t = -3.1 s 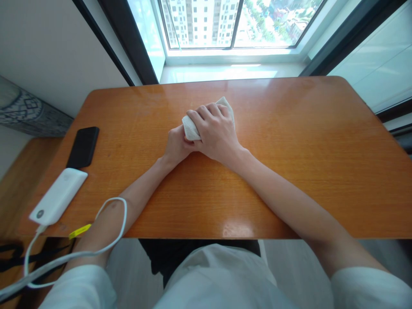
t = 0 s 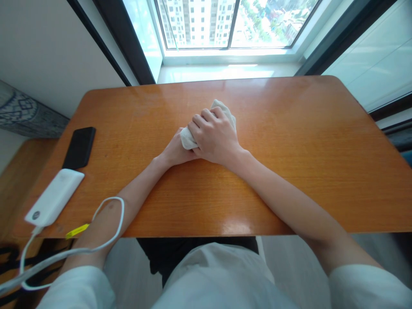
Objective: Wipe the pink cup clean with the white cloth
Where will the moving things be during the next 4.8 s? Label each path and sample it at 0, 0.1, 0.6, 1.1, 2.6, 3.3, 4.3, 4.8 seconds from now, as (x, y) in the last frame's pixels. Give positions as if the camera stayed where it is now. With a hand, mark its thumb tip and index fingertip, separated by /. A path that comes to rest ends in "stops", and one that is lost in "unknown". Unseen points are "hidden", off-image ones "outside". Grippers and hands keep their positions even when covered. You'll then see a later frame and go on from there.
pink faceted cup: hidden hidden (195, 140) (203, 135) (206, 132) hidden (195, 140) (200, 135)
white cloth: (209, 122) (208, 122) (200, 120) (204, 113) (212, 111) (203, 121) (198, 121) (202, 116)
left hand: (203, 149)/(202, 142) (202, 149)/(201, 141) (204, 148)/(197, 142) (208, 147)/(202, 133) (206, 148)/(197, 137) unknown
right hand: (188, 141)/(189, 137) (190, 141)/(190, 137) (196, 126)/(192, 124) (201, 110)/(197, 120) (206, 103)/(203, 114) (187, 147)/(171, 137) (193, 127)/(187, 121) (201, 122)/(195, 120)

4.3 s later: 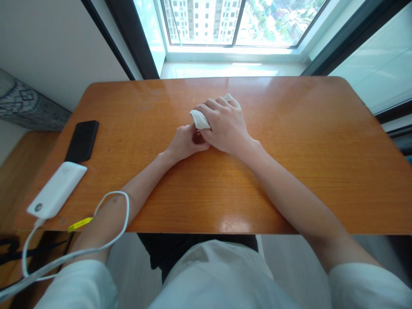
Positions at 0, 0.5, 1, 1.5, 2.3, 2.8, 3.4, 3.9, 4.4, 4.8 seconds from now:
pink faceted cup: (199, 136) (205, 132) (212, 129) (213, 127) (215, 126) (211, 128) (205, 132) (200, 136) (213, 126) (213, 125)
white cloth: (204, 118) (208, 112) (214, 108) (221, 106) (230, 113) (221, 103) (213, 115) (207, 113) (221, 104) (230, 112)
right hand: (199, 123)/(193, 117) (207, 119)/(200, 116) (207, 99)/(208, 116) (218, 91)/(213, 109) (231, 96)/(219, 111) (215, 94)/(208, 105) (195, 137)/(184, 125) (201, 119)/(196, 114) (217, 90)/(214, 109) (235, 91)/(220, 107)

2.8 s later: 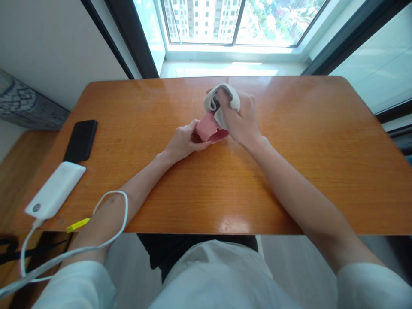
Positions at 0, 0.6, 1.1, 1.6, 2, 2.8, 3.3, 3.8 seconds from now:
pink faceted cup: (211, 128) (205, 132) (200, 135) (213, 126) (213, 125) (207, 141) (206, 135) (209, 129)
white cloth: (221, 102) (213, 115) (208, 112) (222, 104) (231, 112) (206, 119) (207, 115) (227, 116)
left hand: (212, 144)/(203, 133) (206, 139)/(203, 133) (211, 142)/(205, 134) (213, 143)/(205, 131) (211, 143)/(203, 131) (215, 152)/(210, 140) (212, 145)/(205, 131) (209, 142)/(203, 122)
right hand: (215, 94)/(208, 105) (194, 137)/(184, 124) (201, 118)/(196, 113) (217, 89)/(214, 108) (235, 90)/(220, 106) (206, 125)/(204, 125) (203, 112)/(202, 119) (228, 96)/(213, 111)

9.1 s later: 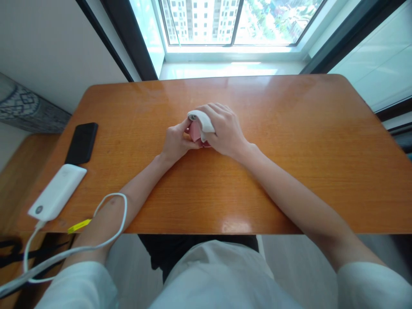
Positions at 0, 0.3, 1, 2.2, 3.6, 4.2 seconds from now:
pink faceted cup: (197, 131) (199, 131) (204, 129) (204, 140) hidden (205, 128)
white cloth: (203, 121) (206, 118) (220, 117) (202, 122) (206, 118) hidden
left hand: (203, 140)/(194, 131) (198, 135)/(188, 137) (205, 139)/(196, 128) (207, 142)/(195, 128) (201, 137)/(196, 133) (204, 142)/(197, 122)
right hand: (193, 122)/(191, 118) (185, 135)/(179, 125) (222, 101)/(212, 110) (199, 115)/(200, 122) (189, 133)/(179, 115) unknown

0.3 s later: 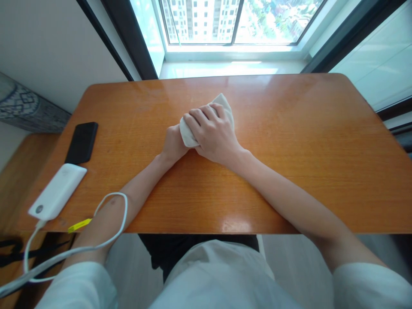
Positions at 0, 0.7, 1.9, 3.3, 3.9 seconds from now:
pink faceted cup: (200, 130) (205, 129) (205, 139) hidden (205, 127)
white cloth: (207, 118) (221, 116) (202, 121) (206, 117) hidden
left hand: (199, 134)/(188, 137) (205, 139)/(196, 127) (207, 142)/(195, 128) (202, 136)/(196, 132) (204, 141)/(198, 121)
right hand: (186, 135)/(180, 124) (223, 100)/(213, 110) (199, 114)/(200, 121) (190, 132)/(180, 115) unknown

